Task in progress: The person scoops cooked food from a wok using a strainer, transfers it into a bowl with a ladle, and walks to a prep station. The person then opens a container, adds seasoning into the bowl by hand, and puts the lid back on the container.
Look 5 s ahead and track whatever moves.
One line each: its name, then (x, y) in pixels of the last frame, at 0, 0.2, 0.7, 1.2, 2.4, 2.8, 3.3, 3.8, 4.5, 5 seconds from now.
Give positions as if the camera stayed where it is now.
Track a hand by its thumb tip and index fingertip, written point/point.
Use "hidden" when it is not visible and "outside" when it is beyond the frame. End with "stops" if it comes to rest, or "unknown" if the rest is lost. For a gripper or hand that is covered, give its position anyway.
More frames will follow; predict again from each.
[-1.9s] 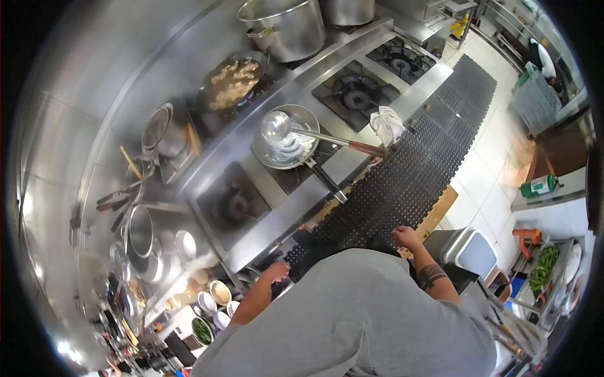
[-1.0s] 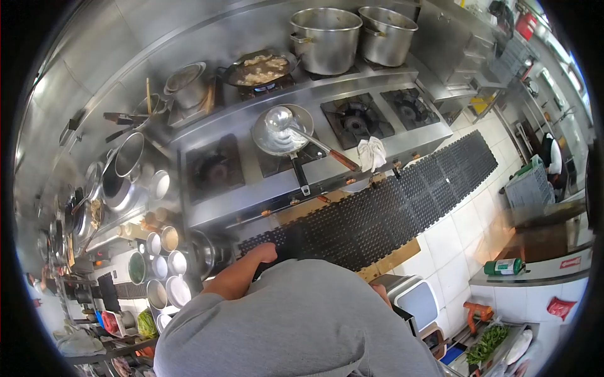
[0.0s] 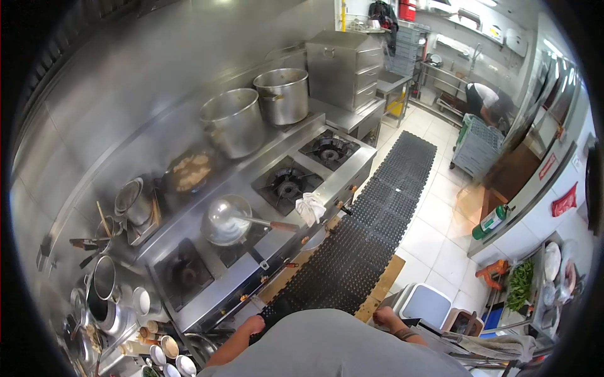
left hand: (260, 328)/(259, 327) (262, 326)/(261, 325) (261, 327)/(260, 327) (252, 332)/(249, 333) (236, 349)/(234, 348) (233, 341)/(233, 340) (239, 358)/(237, 357) (236, 354)/(235, 352) stops
right hand: (373, 313)/(373, 317) (375, 318)/(376, 318) (368, 318)/(368, 320) (361, 321)/(360, 321) (314, 293)/(316, 294) (319, 309)/(323, 311) (318, 306)/(320, 306) (318, 307)/(317, 306) (309, 309)/(311, 310) (305, 308)/(309, 310)

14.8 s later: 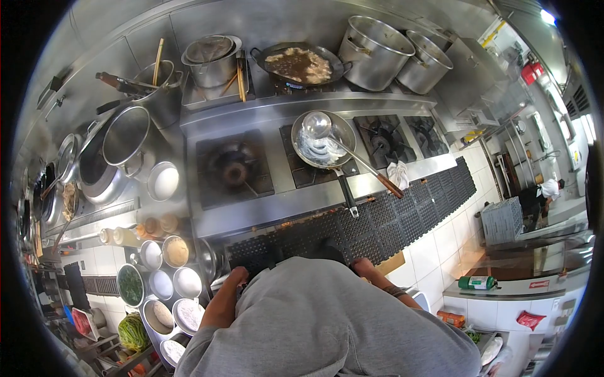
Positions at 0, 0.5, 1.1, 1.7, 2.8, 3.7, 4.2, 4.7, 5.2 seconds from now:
metal mesh strainer: (209, 49) (209, 49) (209, 49) (307, 48) (300, 43) (307, 49) (306, 49) (292, 61) (307, 41)
left hand: (244, 285)/(243, 284) (252, 243)/(255, 245) (204, 63)/(211, 68) (317, 130)/(319, 124) (318, 310)/(318, 313) (295, 288)/(295, 288) stops
right hand: (352, 265)/(350, 267) (353, 266)/(352, 267) (364, 280)/(361, 280) (340, 134)/(334, 136) (349, 65)/(347, 63) (372, 65)/(363, 58) (371, 74)/(363, 69) (361, 83)/(350, 78) (369, 79)/(362, 71)

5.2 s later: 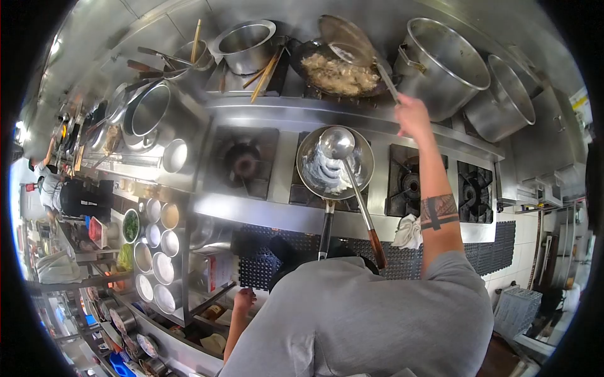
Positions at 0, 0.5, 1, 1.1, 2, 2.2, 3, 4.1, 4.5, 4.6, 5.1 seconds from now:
metal mesh strainer: (347, 41) (341, 53) (324, 64) (332, 55) (376, 57) (374, 56) (344, 74) (333, 65) (337, 64) (334, 64) (328, 61)
fried meat pieces: (340, 74) (338, 72) (337, 77) (337, 77) (339, 77) (339, 77) (328, 71) (327, 60) stops
right hand: (398, 110)/(394, 95) (401, 105)/(395, 90) (389, 91)/(379, 78) (400, 86)/(389, 72) (414, 94)/(412, 84) (412, 99)/(411, 92) (394, 100)/(391, 99) (358, 97)/(363, 100) (359, 95)/(365, 98) (359, 97)/(365, 100) (342, 99)/(346, 102)

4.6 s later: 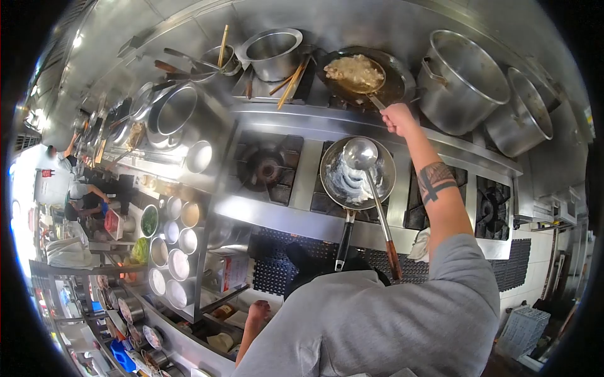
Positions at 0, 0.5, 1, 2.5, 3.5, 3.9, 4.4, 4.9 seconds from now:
metal mesh strainer: (360, 75) (354, 73) (356, 70) (359, 75) (383, 81) (379, 75) (350, 74) (346, 80)
fried meat pieces: (354, 71) (352, 69) (356, 67) (357, 71) (383, 79) (378, 72) (344, 73) (333, 85)
left hand: (268, 305)/(270, 302) (270, 300)/(272, 299) (272, 301)/(273, 299) (268, 303)/(270, 302) (272, 299)/(273, 297) (274, 298)/(275, 300) (328, 261)/(325, 258) (367, 248)/(368, 252)
right hand: (383, 109)/(389, 112) (366, 110)/(371, 114) (363, 104)/(366, 108) (380, 116)/(385, 122) (397, 118)/(400, 123) (394, 115)/(397, 121) (391, 122)/(392, 126) (393, 120)/(394, 124)

